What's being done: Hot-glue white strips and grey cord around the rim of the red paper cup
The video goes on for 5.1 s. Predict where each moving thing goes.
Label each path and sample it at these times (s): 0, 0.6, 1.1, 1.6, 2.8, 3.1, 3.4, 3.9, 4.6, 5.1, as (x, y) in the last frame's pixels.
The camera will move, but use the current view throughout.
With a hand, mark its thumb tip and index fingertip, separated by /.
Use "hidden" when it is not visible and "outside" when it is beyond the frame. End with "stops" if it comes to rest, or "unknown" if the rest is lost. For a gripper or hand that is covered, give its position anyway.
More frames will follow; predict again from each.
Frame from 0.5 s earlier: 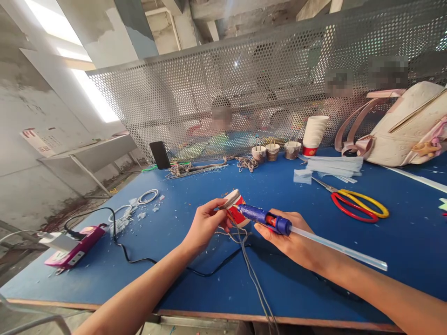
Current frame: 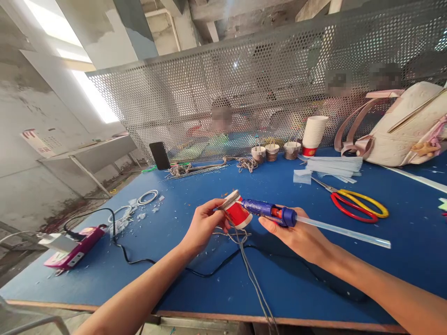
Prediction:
blue hot glue gun: (271, 212) (272, 212) (272, 210) (267, 222) (279, 195) stops
grey cord: (248, 264) (247, 264) (246, 263) (246, 263) (249, 264) (257, 263) (265, 264) (270, 261) stops
left hand: (234, 215)/(241, 209) (233, 218)/(241, 209) (233, 217)/(242, 209) (237, 214)/(243, 205) (238, 213)/(240, 213) (239, 217)/(246, 216) (239, 223)/(247, 216) (242, 218)/(246, 221) (237, 221)/(245, 223) (238, 219)/(242, 227)
right hand: (270, 219)/(281, 232) (269, 220)/(281, 231) (269, 218)/(285, 231) (264, 230)/(277, 241) (246, 226)/(254, 226) (253, 213)/(253, 218) (253, 212)/(255, 208) (252, 214)/(251, 218) (254, 213)/(253, 216) (254, 212)/(246, 201)

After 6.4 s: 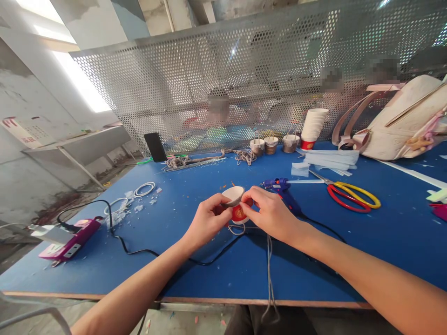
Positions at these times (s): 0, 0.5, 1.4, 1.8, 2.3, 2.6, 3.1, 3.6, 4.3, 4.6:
red paper cup: (236, 205) (233, 200) (225, 191) (229, 191) (241, 190) stops
blue hot glue gun: (279, 187) (278, 189) (277, 190) (272, 191) (273, 196) (274, 197) (273, 196) (273, 195) (275, 191) (270, 198)
grey cord: (269, 251) (268, 248) (250, 256) (248, 249) (251, 239) stops
left hand: (242, 211)/(242, 213) (236, 202)/(234, 207) (227, 193)/(227, 196) (234, 192)/(234, 192) (247, 188)/(249, 188) (246, 191)/(249, 191) stops
right hand: (254, 203)/(255, 210) (260, 199)/(258, 201) (281, 200)/(286, 199) (273, 199)/(273, 205) (271, 198)/(282, 209) (272, 199)/(283, 211) (272, 201)/(279, 209) (271, 199)/(284, 211) (273, 196)/(284, 208) (270, 203)/(279, 213)

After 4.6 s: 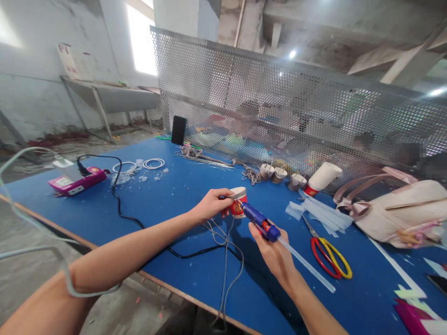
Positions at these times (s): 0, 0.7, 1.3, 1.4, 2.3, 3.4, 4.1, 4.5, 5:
red paper cup: (238, 203) (240, 203) (239, 202) (239, 203) (236, 199) (243, 218) (243, 218) (243, 219) (244, 211)
blue hot glue gun: (262, 221) (270, 215) (262, 221) (269, 217) (272, 214) (272, 211) stops
grey cord: (227, 248) (227, 249) (226, 249) (227, 249) (226, 247) (242, 264) stops
left hand: (241, 204)/(246, 204) (240, 203)/(245, 203) (241, 205)/(246, 206) (240, 204)/(246, 204) (241, 201)/(244, 201) (250, 217)/(252, 220) (251, 217)/(249, 221) (249, 219)/(249, 223) (241, 220)/(253, 222)
right hand: (260, 225)/(263, 238) (267, 219)/(273, 235) (259, 224)/(267, 239) (264, 220)/(271, 236) (280, 220)/(289, 231) (259, 215)/(258, 218) (260, 215)/(260, 220) (261, 216)/(262, 209) (257, 221)/(254, 219)

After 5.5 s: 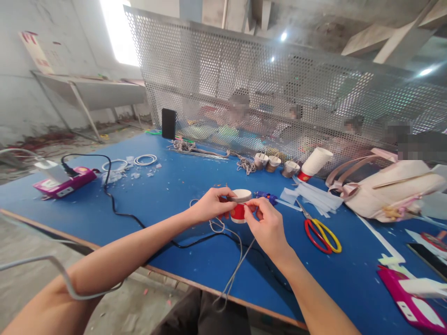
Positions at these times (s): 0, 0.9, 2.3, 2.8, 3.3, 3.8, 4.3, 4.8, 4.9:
red paper cup: (240, 206) (240, 202) (232, 190) (230, 192) stops
blue hot glue gun: (266, 198) (266, 198) (268, 190) (259, 205) stops
grey cord: (241, 253) (241, 253) (229, 241) (226, 238) stops
left hand: (245, 207)/(244, 208) (245, 204)/(244, 205) (237, 194)/(234, 194) (236, 197)/(235, 197) stops
right hand: (257, 208)/(254, 209) (260, 207)/(256, 208) (267, 197)/(264, 201) (257, 210)/(261, 216) (256, 211)/(261, 218) (256, 213)/(259, 217) (257, 211)/(263, 218) stops

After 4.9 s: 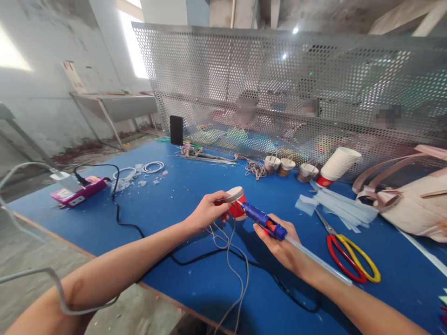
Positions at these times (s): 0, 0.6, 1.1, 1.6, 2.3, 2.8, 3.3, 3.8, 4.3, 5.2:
red paper cup: (236, 203) (237, 203) (237, 203) (237, 202) (239, 203) (244, 202) (250, 199) (249, 217) (249, 223) (245, 227)
blue hot glue gun: (265, 221) (271, 213) (270, 214) (266, 219) (274, 200) (277, 201) stops
grey cord: (229, 253) (229, 252) (228, 251) (229, 250) (229, 250) (231, 251) (245, 266) (249, 263) (252, 265) (251, 266)
left hand: (239, 207)/(242, 208) (238, 206)/(240, 207) (239, 207)/(239, 209) (241, 207)/(242, 209) (240, 207)/(240, 210) (244, 214)/(248, 217) (250, 216)/(256, 219) (249, 220)/(250, 219) (248, 222)/(251, 223) (244, 215)/(240, 225)
right hand: (264, 225)/(274, 234) (268, 220)/(277, 229) (266, 220)/(276, 230) (263, 226)/(271, 235) (275, 201)/(271, 203) (295, 229)/(300, 230) (259, 224)/(257, 223) (264, 221)/(258, 224) (265, 221)/(262, 226) (260, 222)/(256, 212)

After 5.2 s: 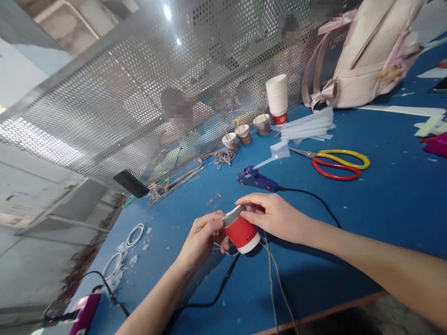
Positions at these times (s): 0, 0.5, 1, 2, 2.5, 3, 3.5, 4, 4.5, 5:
red paper cup: (242, 231) (241, 219) (240, 218) (231, 205) stops
blue hot glue gun: (256, 178) (256, 178) (256, 178) (256, 178) (252, 174) (257, 176) (257, 210) (257, 215) (256, 220) (258, 220)
grey cord: (270, 261) (270, 261) (269, 258) (266, 251) (264, 248) (262, 247) (264, 249) stops
left hand: (233, 221)/(237, 232) (234, 228)/(245, 218) (241, 219)/(243, 218) (236, 216)/(233, 216) (234, 217)/(232, 216) (230, 213)/(230, 214) (230, 213)/(230, 215) stops
right hand: (250, 214)/(242, 208) (251, 215)/(244, 214) (254, 212)/(253, 219) (256, 215)/(254, 219) (266, 183)/(265, 175) (265, 187)/(269, 196) (258, 218)/(266, 220) (262, 223)/(266, 223) stops

